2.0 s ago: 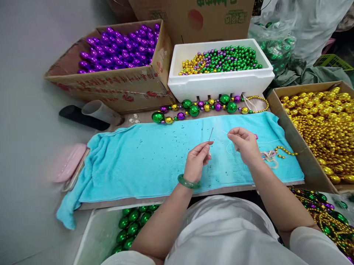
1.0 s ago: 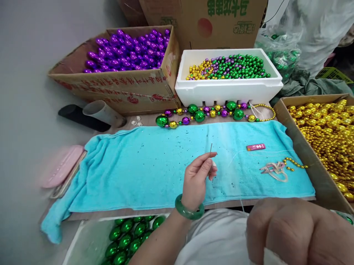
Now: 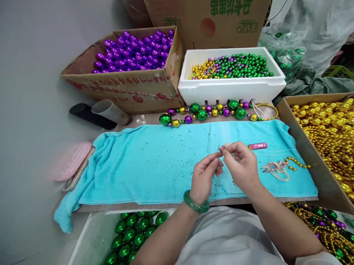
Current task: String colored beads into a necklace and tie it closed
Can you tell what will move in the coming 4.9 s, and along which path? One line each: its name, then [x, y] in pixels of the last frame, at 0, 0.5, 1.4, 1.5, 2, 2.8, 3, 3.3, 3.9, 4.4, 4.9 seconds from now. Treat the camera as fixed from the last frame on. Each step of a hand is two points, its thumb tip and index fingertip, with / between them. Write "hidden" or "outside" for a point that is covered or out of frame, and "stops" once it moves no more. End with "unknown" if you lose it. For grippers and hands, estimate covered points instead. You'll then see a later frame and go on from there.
long thin beading needle: [216, 158] [216, 159] [220, 155] [221, 155] [212, 153] [195, 155] [198, 151] [200, 147] hidden hidden [228, 153]
thin white thread: [271, 152] [271, 152] [235, 148] [236, 148] [262, 141] [287, 141] [277, 144] [254, 145] [311, 133] [278, 149] [271, 143]
left hand: [219, 160]/[222, 154] [219, 162]/[223, 156] [216, 162]/[224, 157] [216, 162]/[224, 156] [212, 157]/[218, 151] [231, 145]/[239, 138] [239, 145]/[242, 142] [243, 138]/[243, 138] [284, 147]/[281, 148] [251, 154]/[250, 150] [252, 171]/[258, 170]
right hand: [224, 153]/[225, 155] [223, 155]/[223, 156] [242, 140]/[241, 141] [242, 141]/[240, 142] [304, 127]/[302, 130] [316, 133]/[314, 132] [294, 132]/[294, 123] [255, 153]/[251, 152] [309, 126]/[306, 122] [317, 142]/[309, 142] [312, 110]/[313, 99]

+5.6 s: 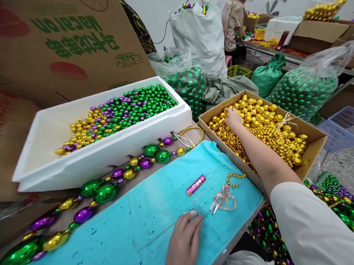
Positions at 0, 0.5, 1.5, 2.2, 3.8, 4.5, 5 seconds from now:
handful of large gold beads: hidden hidden [219, 119] [107, 223] [118, 220] [117, 235] [117, 235]
left hand: [198, 226]/[204, 217] [201, 227]/[206, 219] [188, 192]/[188, 175] [97, 233]/[95, 224] [129, 220]/[124, 205] outside outside
right hand: [228, 118]/[226, 111] [219, 122]/[218, 113] [219, 115]/[210, 110] [102, 230]/[109, 221] [229, 112]/[230, 111] [135, 214]/[133, 198] unknown

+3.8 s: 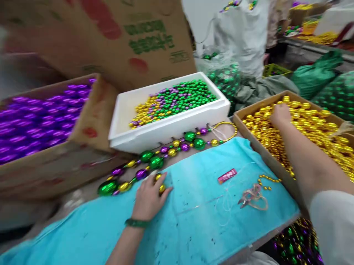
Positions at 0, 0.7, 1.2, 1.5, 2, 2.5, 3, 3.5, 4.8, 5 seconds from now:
handful of large gold beads: [160, 184] [157, 198] stops
pair of large green beads: hidden hidden hidden outside outside [136, 201] [146, 203] stops
left hand: [169, 187]/[166, 174] outside outside outside outside [141, 210]/[128, 203] outside outside unknown
right hand: [267, 110]/[269, 109] [174, 183]/[173, 170] unknown

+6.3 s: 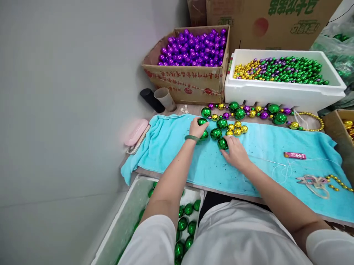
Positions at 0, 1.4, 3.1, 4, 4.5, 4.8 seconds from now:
handful of large purple beads: hidden hidden hidden [249, 138] [240, 137] [240, 137]
left hand: [208, 124]/[202, 119] [202, 67]/[202, 56] unknown
right hand: [222, 150]/[222, 138] [255, 135]/[256, 133] [256, 133]/[257, 132] [262, 130]/[260, 129] [252, 131]/[250, 128] [244, 131]/[243, 127]

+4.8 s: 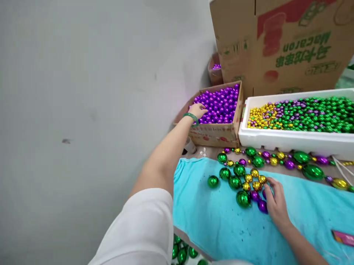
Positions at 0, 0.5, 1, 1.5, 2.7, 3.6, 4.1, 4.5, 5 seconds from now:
pair of large purple beads: hidden hidden [197, 122] [235, 148] [258, 218] [255, 209] stops
handful of small green beads: hidden hidden hidden hidden hidden hidden [340, 113] [352, 106] [301, 186]
right hand: [266, 188]/[266, 180] [284, 186]/[285, 183] [284, 187]/[283, 186] [287, 181]/[287, 184] [303, 183]/[299, 181] [332, 119]/[331, 113] [333, 109]/[338, 110] outside [309, 187]/[292, 171]

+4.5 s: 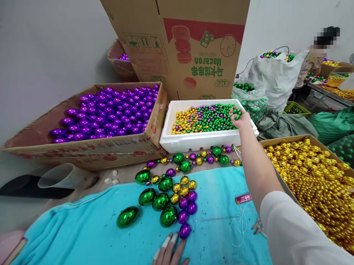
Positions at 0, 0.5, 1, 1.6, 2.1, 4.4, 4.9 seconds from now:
handful of small green beads: [236, 113] [219, 181] [214, 189] [215, 188] [217, 185] [219, 190] [219, 190]
right hand: [239, 107]/[234, 109] [219, 180]/[209, 171] [218, 197]/[205, 177] [218, 196]/[204, 178] [211, 187]/[207, 181] unknown

